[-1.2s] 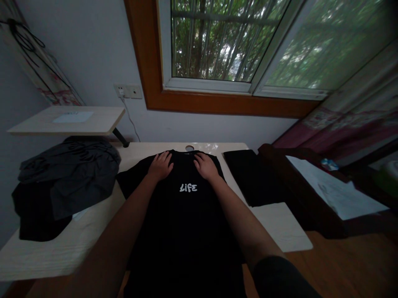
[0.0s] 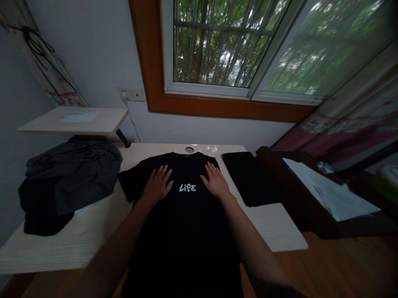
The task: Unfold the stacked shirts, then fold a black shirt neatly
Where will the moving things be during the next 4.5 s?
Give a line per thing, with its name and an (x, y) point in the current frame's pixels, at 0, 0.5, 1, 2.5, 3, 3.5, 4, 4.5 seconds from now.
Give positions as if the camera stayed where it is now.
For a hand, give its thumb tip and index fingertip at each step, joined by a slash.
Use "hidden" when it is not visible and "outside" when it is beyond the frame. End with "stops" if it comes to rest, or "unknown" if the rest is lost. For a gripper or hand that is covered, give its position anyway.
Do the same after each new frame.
left hand: (172, 181)/(172, 170) (150, 183)/(151, 173) (123, 176)/(124, 170) (138, 198)/(142, 186) (137, 199)/(141, 193) (136, 199)/(143, 193) (137, 200)/(144, 195) (139, 201)/(143, 197)
right hand: (202, 176)/(206, 166) (205, 174)/(206, 167) (206, 174)/(206, 167) (199, 174)/(197, 170) (170, 182)/(171, 173) (177, 183)/(174, 175) (166, 168)/(163, 165) (158, 162)/(154, 160)

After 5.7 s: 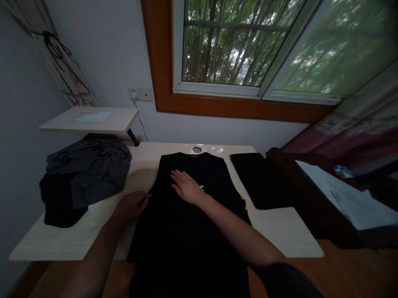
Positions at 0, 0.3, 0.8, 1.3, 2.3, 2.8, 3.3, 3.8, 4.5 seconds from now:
left hand: (147, 199)/(151, 197) (151, 195)/(156, 190) (181, 171)/(178, 161) (178, 167)/(174, 158) (175, 165)/(174, 157) (184, 178)/(181, 177) (183, 177)/(183, 178) (175, 182)/(178, 179) (148, 200)/(152, 194)
right hand: (173, 186)/(170, 176) (209, 176)/(207, 167) (216, 179)/(217, 170) (209, 170)/(211, 162) (209, 169)/(210, 161) (213, 174)/(212, 166) (213, 174)/(211, 167) (213, 174)/(211, 167) (187, 191)/(183, 185)

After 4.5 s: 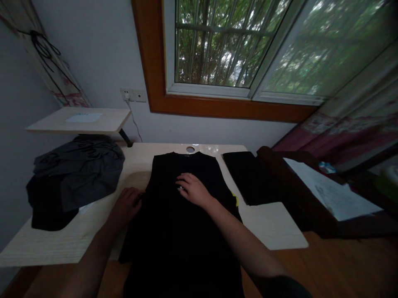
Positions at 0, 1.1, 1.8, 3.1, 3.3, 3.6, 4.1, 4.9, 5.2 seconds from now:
black T-shirt with white lettering: (185, 216) (184, 216) (187, 215) (187, 214) (187, 214) (186, 213) (182, 204) (181, 199) (181, 199)
left hand: (140, 200)/(145, 194) (146, 195)/(151, 186) (174, 171)/(171, 161) (155, 168)/(152, 159) (155, 171)/(153, 161) (153, 169)/(156, 163) (152, 160)/(155, 156) (149, 157)/(149, 152) (148, 168)/(145, 161)
right hand: (180, 190)/(175, 184) (188, 183)/(183, 176) (207, 168)/(210, 160) (220, 172)/(221, 166) (220, 173)/(219, 167) (219, 171)/(216, 164) (214, 161)/(211, 156) (211, 153)/(212, 150) (214, 165)/(216, 161)

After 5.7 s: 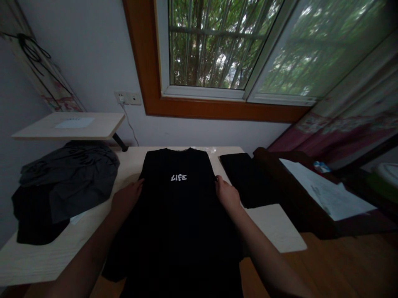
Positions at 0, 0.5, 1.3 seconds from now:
left hand: (141, 187)/(143, 180) (146, 176)/(147, 173) (151, 155)/(148, 155)
right hand: (216, 183)/(218, 179) (214, 174)/(213, 170) (204, 157)/(204, 153)

